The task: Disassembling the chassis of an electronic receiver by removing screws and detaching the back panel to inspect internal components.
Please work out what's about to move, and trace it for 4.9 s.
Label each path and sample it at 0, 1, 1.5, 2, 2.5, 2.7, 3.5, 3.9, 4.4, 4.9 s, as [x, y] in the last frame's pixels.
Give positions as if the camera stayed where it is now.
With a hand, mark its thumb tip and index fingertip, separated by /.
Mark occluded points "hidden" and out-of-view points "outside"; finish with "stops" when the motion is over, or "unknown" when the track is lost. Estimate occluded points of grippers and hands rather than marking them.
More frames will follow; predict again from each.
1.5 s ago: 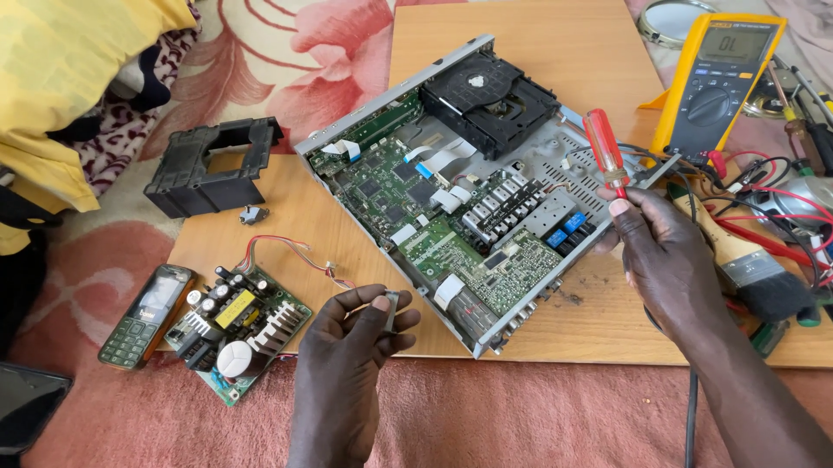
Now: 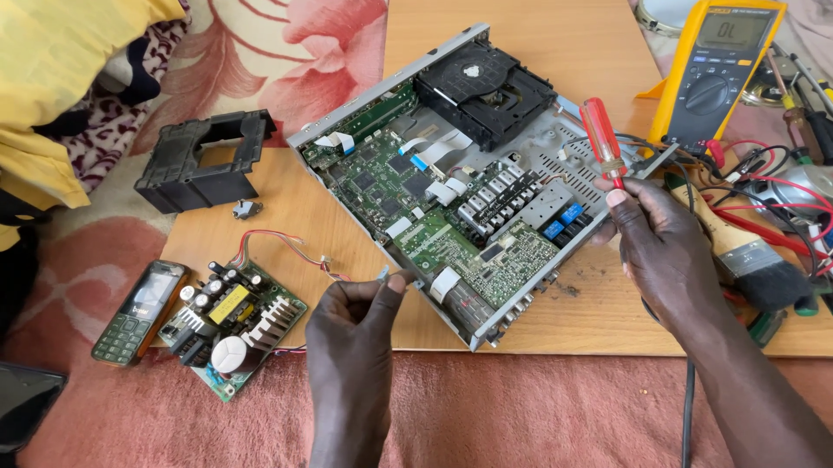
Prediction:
red-handled screwdriver: [613, 169] [632, 176] [559, 231] [580, 203] [583, 200] stops
small metal bracket: [385, 276] [416, 276] [388, 272] [407, 267] [423, 268] [409, 263] [407, 262] [410, 261] [419, 268] [424, 267]
metal back panel with green circuit board: [549, 269] [549, 269] [553, 270] [556, 257] stops
left hand: [402, 276]/[388, 289] [428, 285]/[414, 277] [412, 281]/[393, 285] [422, 280]/[408, 267] [427, 278]/[419, 266] [422, 274]/[410, 261] [423, 272]/[407, 268] [424, 273]/[410, 262] [433, 283]/[414, 270] [434, 281]/[418, 270]
right hand: [617, 191]/[594, 179] [613, 197]/[600, 197] [559, 248]/[575, 251] [572, 223]/[593, 246] [571, 220]/[590, 244] [573, 219]/[582, 238] [571, 217]/[588, 241] [571, 217]/[587, 240] [571, 218]/[591, 243] [569, 219]/[576, 235]

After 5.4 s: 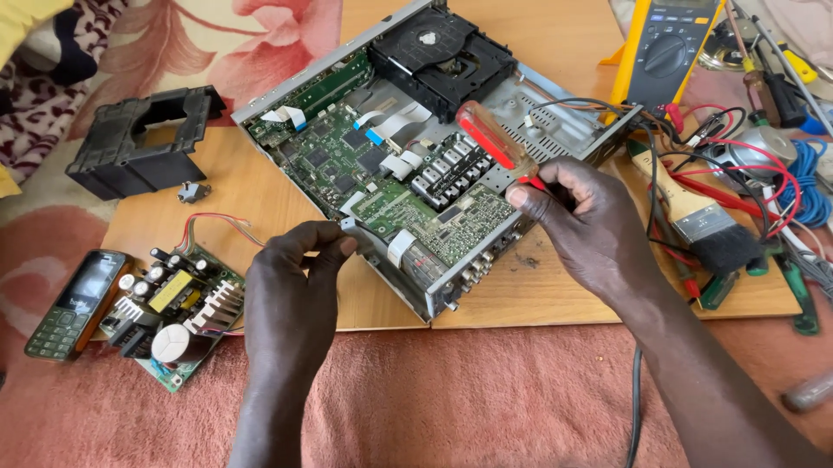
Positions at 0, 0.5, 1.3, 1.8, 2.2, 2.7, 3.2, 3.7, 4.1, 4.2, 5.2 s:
small metal bracket: [348, 225] [373, 240] [375, 241] [377, 244] [379, 244] [378, 246] stops
left hand: [351, 243]/[358, 239] [363, 246]/[371, 241] [366, 248]/[373, 243] [367, 251]/[373, 245] [368, 251]/[372, 245] [374, 255]/[373, 252] [374, 256]/[370, 255] [370, 255]/[373, 254] [371, 255]/[373, 250] [370, 256]/[370, 249] [147, 200]/[161, 183]
right hand: [514, 191]/[535, 213] [515, 191]/[526, 207] [515, 190]/[534, 213] [516, 191]/[536, 214] [516, 191]/[533, 212] [514, 196]/[524, 207] [509, 192]/[522, 212] [512, 197]/[521, 206] [518, 196]/[529, 206] [519, 192]/[532, 206] [534, 188]/[539, 193]

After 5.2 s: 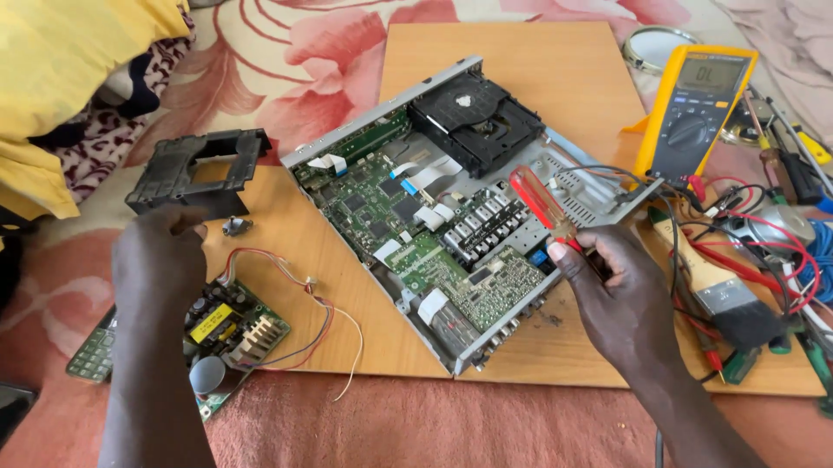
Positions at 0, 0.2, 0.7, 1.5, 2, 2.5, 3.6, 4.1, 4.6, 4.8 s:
red-handled screwdriver: [562, 231] [560, 231] [561, 230] [561, 228] [559, 229] [559, 228] [725, 188] [520, 161] [495, 189] [488, 195]
metal back panel with green circuit board: [539, 289] [536, 287] [537, 286] [539, 284] [538, 286] [540, 287] [473, 335] stops
small black and metal component: [236, 226] [236, 226] [236, 226] [236, 226] [261, 224] hidden [260, 221] stops
left hand: [194, 230]/[206, 214] [212, 216]/[215, 209] [229, 213]/[226, 221] [239, 211]/[236, 214] [237, 220]/[238, 225] [240, 214]/[218, 221] [377, 293]/[382, 281] [402, 309]/[392, 283] stops
right hand: [559, 248]/[563, 252] [559, 248]/[564, 251] [559, 247]/[565, 249] [560, 244]/[564, 248] [559, 244]/[562, 248] [559, 245]/[558, 245] [674, 210]/[663, 201] [475, 210]/[468, 193] [455, 222]/[446, 214] [450, 227]/[438, 217]

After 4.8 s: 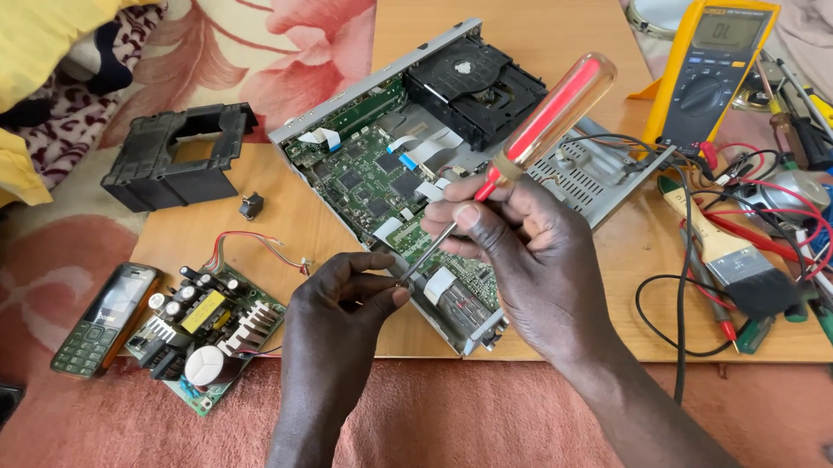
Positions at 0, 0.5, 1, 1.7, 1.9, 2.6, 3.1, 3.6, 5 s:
red-handled screwdriver: [505, 170] [497, 170] [513, 163] [519, 160] [512, 165] [438, 213] [412, 225] [411, 224] [409, 231]
left hand: [406, 293]/[397, 263] [400, 293]/[400, 259] [406, 290]/[399, 258] [405, 291]/[399, 257] [409, 291]/[401, 260] [378, 290]/[384, 281] [392, 297]/[404, 285] [394, 299]/[407, 284] [409, 271]/[406, 278]
right hand: [464, 207]/[449, 197] [458, 213]/[440, 200] [466, 205]/[457, 192] [470, 202]/[465, 191] [464, 209]/[465, 198] [425, 243]/[407, 234] [409, 254]/[387, 238] [399, 258]/[399, 244] [382, 272]/[397, 247]

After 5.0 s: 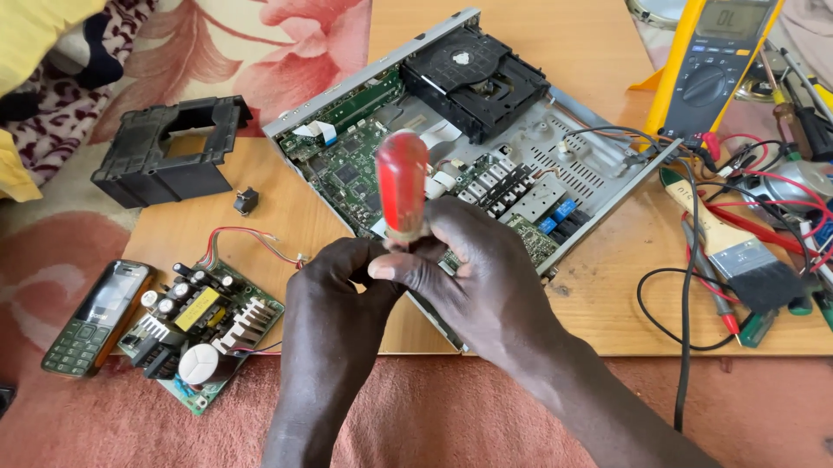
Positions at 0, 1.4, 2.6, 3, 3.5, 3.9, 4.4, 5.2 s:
red-handled screwdriver: [405, 224] [397, 206] [644, 151] [642, 148] [661, 144] [587, 185] [583, 184] [692, 168]
metal back panel with green circuit board: [547, 265] [547, 265] [561, 266] [556, 264] [557, 266] [564, 263] [562, 263] [571, 262]
left hand: [406, 265]/[403, 273] [406, 269]/[403, 261] [409, 245]/[393, 243] stops
right hand: [378, 266]/[393, 241] [384, 244]/[384, 236] [641, 169]/[644, 145] [637, 167]/[644, 151] [654, 160]/[664, 154] [582, 207]/[581, 226] [579, 206]/[576, 217] [670, 197]/[664, 189]

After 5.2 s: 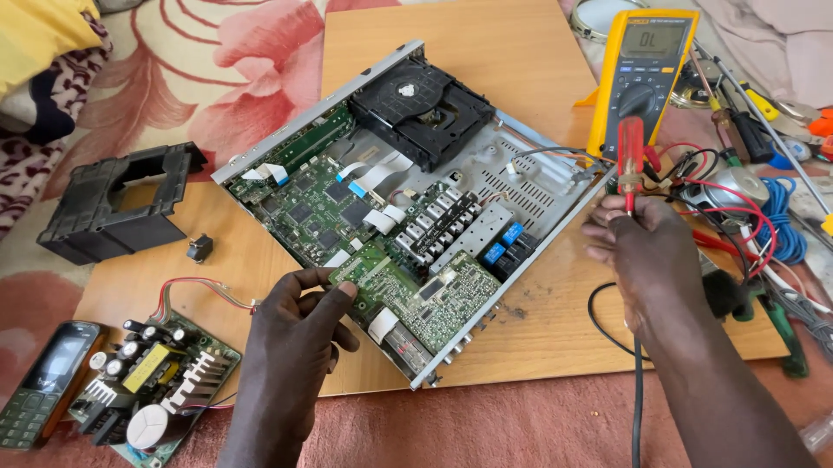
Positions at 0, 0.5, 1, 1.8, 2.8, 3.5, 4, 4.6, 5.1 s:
red-handled screwdriver: [630, 183] [680, 151] [644, 177] [623, 169] [647, 126] [628, 150] [595, 162] [595, 168] [591, 172]
open receiver chassis: [405, 207] [405, 207] [406, 205] [395, 212] [392, 212] [393, 213] [387, 211] [387, 210] [377, 215]
metal back panel with green circuit board: [497, 298] [497, 297] [498, 296] [467, 310] [463, 314] [463, 314] [461, 313] [462, 314] [449, 318]
left hand: [350, 284]/[343, 278] [348, 281]/[343, 277] [349, 281]/[345, 278] [321, 289]/[321, 283] [315, 288]/[312, 282] [314, 287]/[306, 282] [313, 287]/[304, 281] [315, 286]/[297, 271] [456, 279]/[436, 251]
right hand: [613, 212]/[607, 204] [654, 183]/[646, 176] [624, 194]/[612, 193] [617, 189]/[599, 196] [637, 160]/[622, 146] [629, 189]/[613, 191] [585, 211]/[593, 194] [574, 219]/[583, 196] [566, 224]/[588, 192]

